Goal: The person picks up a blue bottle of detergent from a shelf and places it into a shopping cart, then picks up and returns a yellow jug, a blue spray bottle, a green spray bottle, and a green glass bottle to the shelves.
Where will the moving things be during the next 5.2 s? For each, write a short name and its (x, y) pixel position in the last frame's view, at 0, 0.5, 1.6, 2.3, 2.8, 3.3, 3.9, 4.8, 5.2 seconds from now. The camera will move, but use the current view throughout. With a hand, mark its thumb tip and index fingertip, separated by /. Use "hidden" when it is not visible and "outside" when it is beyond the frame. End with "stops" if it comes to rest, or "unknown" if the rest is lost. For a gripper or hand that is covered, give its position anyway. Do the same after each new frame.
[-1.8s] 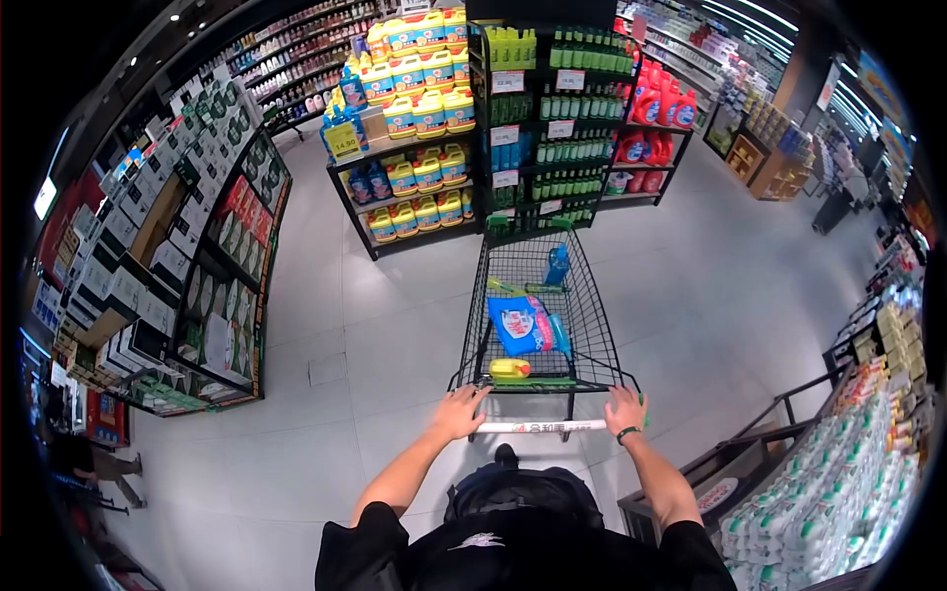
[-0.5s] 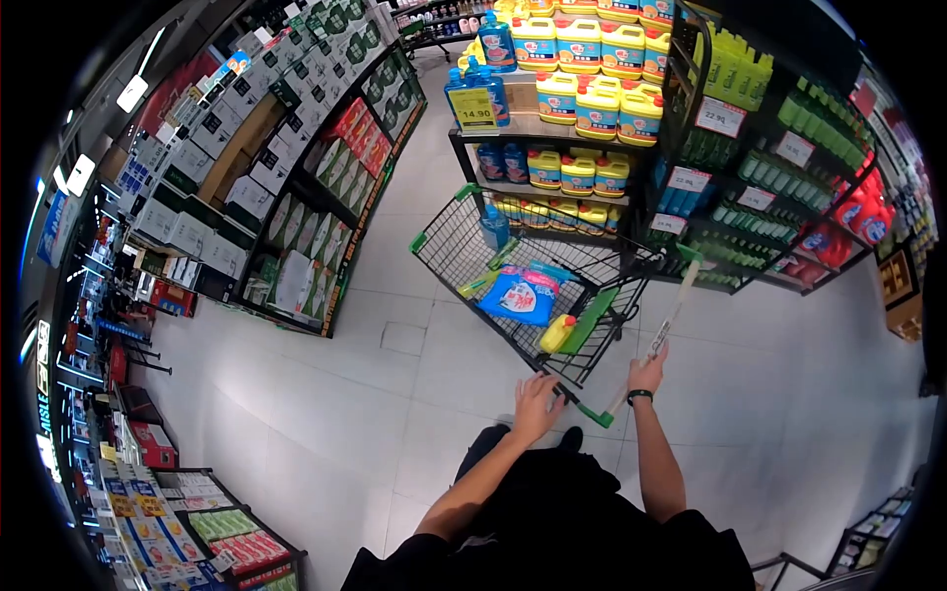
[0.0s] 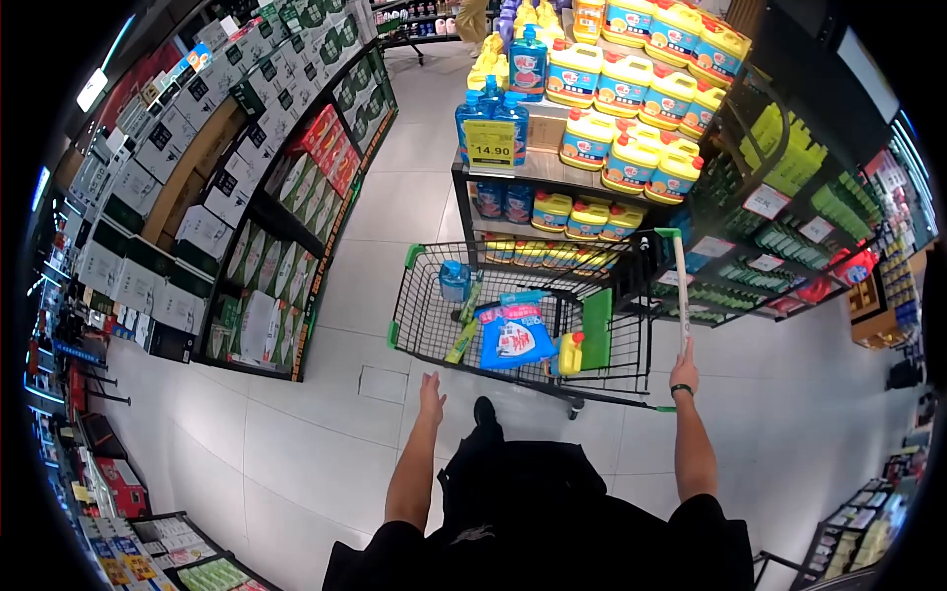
wire shopping cart with green trim: (533, 318) (521, 296) (549, 282) (553, 231) (553, 231) (553, 231) (553, 231) (553, 231) (548, 259)
blue pump bottle of detergent: (454, 281) (454, 281) (466, 269) (459, 219) (505, 225) (531, 201) (547, 147) (546, 136) (546, 136)
left hand: (437, 370)/(426, 370) (443, 335)/(443, 333) (468, 243)/(467, 240) (445, 139)/(456, 137) (501, 195)/(492, 173) (525, 186)/(520, 148) (532, 141)/(536, 109) (520, 147)/(523, 135) (452, 319)/(445, 313)
right hand: (677, 353)/(691, 333) (684, 327)/(690, 311) (692, 311)/(704, 298) (489, 193)/(462, 151) (510, 175)/(520, 172) (526, 187)/(547, 166) (545, 146)/(556, 118) (638, 193)/(640, 186) (684, 290)/(694, 300)

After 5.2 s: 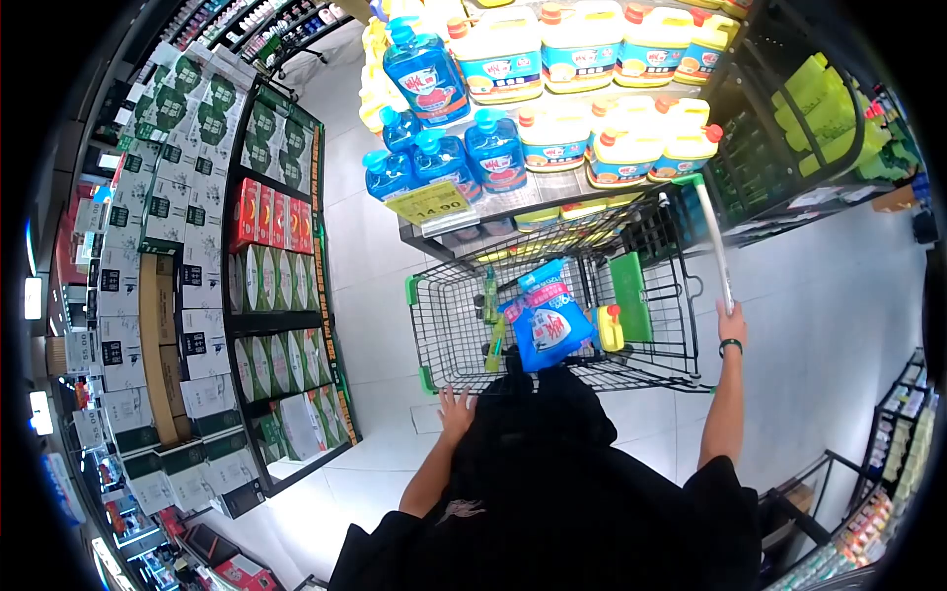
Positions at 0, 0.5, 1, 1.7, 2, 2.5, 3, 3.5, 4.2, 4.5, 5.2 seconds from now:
wire shopping cart with green trim: (555, 310) (566, 319) (563, 369) (550, 457) (556, 490) (555, 527) (532, 540) (494, 544) (553, 537) (593, 532) (677, 473)
left hand: (477, 400)/(467, 390) (478, 405)/(464, 392) (476, 433)/(461, 413) (486, 492)/(463, 470) (489, 514)/(467, 493) (491, 538)/(466, 520) (481, 545)/(457, 529) (459, 546)/(437, 528) (484, 541)/(466, 522) (507, 537)/(490, 518) (576, 505)/(562, 488)
right hand: (717, 301)/(728, 303) (721, 327)/(730, 323) (679, 410)/(700, 395) (673, 467)/(690, 456) (670, 495)/(682, 487) (662, 529)/(669, 524) (643, 541)/(649, 536) (614, 547)/(621, 543) (650, 543)/(659, 537) (678, 534)/(687, 530) (736, 480)/(742, 475)

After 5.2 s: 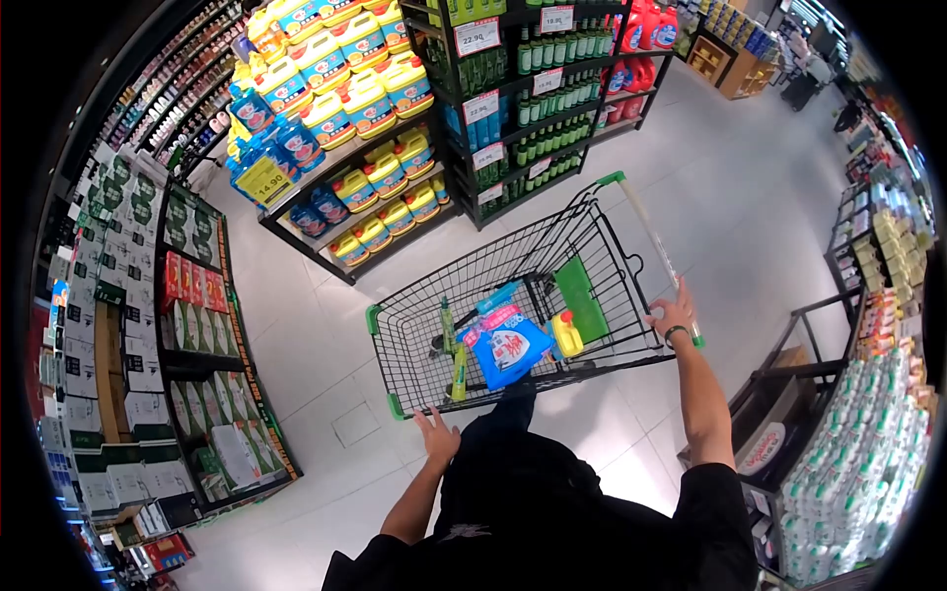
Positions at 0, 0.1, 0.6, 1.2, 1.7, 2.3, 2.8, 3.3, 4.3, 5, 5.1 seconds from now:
wire shopping cart with green trim: (521, 313) (531, 299) (549, 244) (568, 195) (572, 191) (568, 178) (569, 174) stops
clear green spray bottle: (447, 327) (447, 327) (447, 327) (447, 327) (447, 327) (504, 206) (522, 192) (546, 117) (557, 98) (519, 76) (518, 74)
left hand: (457, 427)/(430, 408) (465, 410)/(441, 390) (493, 322)/(491, 323) (550, 254)/(551, 257) (554, 228)/(544, 231) (513, 205)/(502, 203) (533, 191)/(521, 186) (550, 109)/(553, 112) (553, 83)/(565, 76) (536, 72)/(522, 67) (535, 69)/(522, 66)
right hand: (648, 320)/(653, 311) (653, 304)/(658, 296) (662, 235)/(664, 229) (662, 164)/(661, 158) (655, 143)/(660, 145) (655, 142)/(659, 144) (652, 137)/(658, 141) (652, 133)/(659, 140) (659, 136)/(661, 139) stops

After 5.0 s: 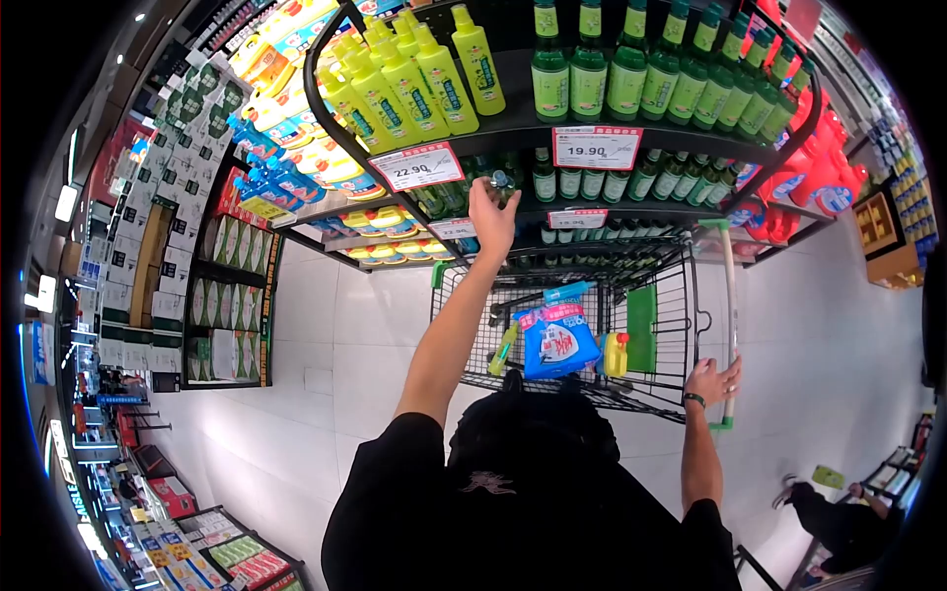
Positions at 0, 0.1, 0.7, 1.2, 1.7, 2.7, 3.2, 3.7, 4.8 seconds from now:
clear green spray bottle: (500, 189) (502, 184) (505, 183) (512, 174) stops
yellow-green spray bottle: (503, 350) (503, 350) (503, 350) (503, 350) (503, 350) (502, 334) (502, 324) (527, 320) (530, 300)
left hand: (519, 194)/(493, 182) (523, 188)/(497, 179) (528, 184)/(502, 181) (529, 181)/(504, 176) (512, 217)/(502, 215) (505, 351)/(492, 340) (512, 342)/(500, 330) (526, 359)/(516, 319) (515, 346)/(499, 310)
right hand: (709, 361)/(711, 364) (710, 360)/(712, 363) (712, 361)/(713, 362) (711, 359)/(712, 361) (711, 357)/(713, 359) (713, 357)/(716, 360) (573, 338)/(575, 327) (530, 311)/(536, 289) (538, 288)/(530, 263)

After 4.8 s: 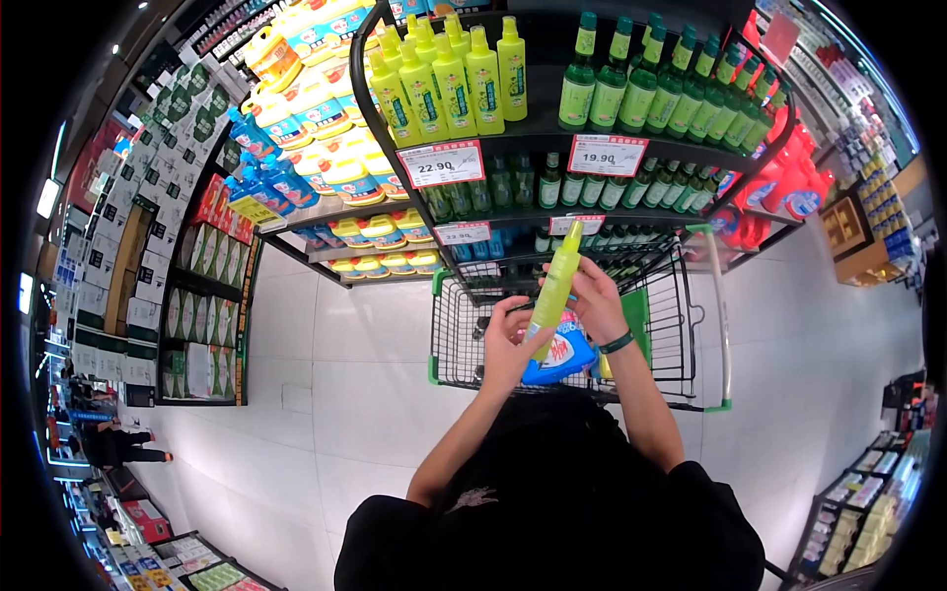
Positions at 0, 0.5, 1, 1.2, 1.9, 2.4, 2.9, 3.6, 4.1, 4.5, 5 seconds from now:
yellow-green spray bottle: (553, 293) (546, 168) (513, 78) stops
light blue spray bottle: (556, 300) (556, 300) (556, 300) (556, 300) (556, 300) (556, 300) (556, 303) (571, 317) (578, 311) (580, 302) (586, 283)
left hand: (551, 331)/(532, 299) (502, 289)/(520, 272) (465, 327)/(483, 315) (454, 331)/(471, 320) (481, 334)/(494, 331) (492, 389)/(496, 389) (491, 403)/(491, 403) (521, 345)/(525, 342) (547, 324)/(577, 341) (545, 313)/(586, 334) (567, 319)/(573, 306)
right hand: (574, 274)/(561, 254) (560, 153)/(565, 116) (513, 61)/(521, 38) (510, 65)/(517, 43) (571, 168)/(570, 163) (575, 304)/(575, 306) (560, 295)/(567, 307) (583, 302)/(585, 300) (604, 286)/(598, 275) (594, 306)/(606, 266) (579, 310)/(600, 262)

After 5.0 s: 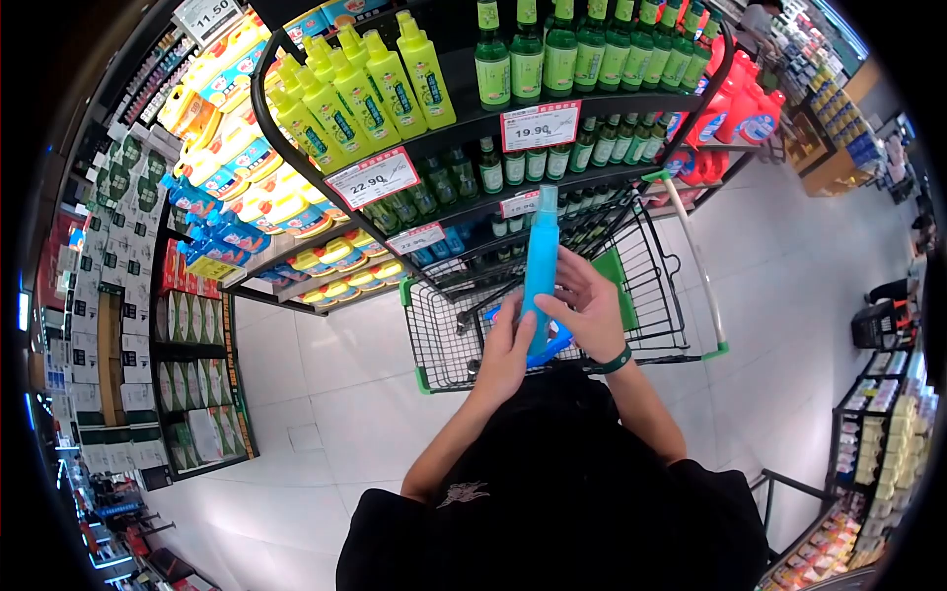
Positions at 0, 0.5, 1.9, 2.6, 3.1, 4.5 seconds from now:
light blue spray bottle: (540, 273) (543, 284) (465, 231) (467, 233) (474, 230) (476, 230)
left hand: (531, 313)/(535, 295) (549, 329)/(526, 303) (460, 336)/(448, 318) (439, 406)/(437, 400) (441, 399)/(439, 393) (522, 402)/(512, 381)
right hand: (540, 302)/(553, 246) (549, 286)/(540, 261) (478, 243)/(479, 224) (470, 237)/(473, 226) (472, 236)/(478, 221) (581, 336)/(590, 330)

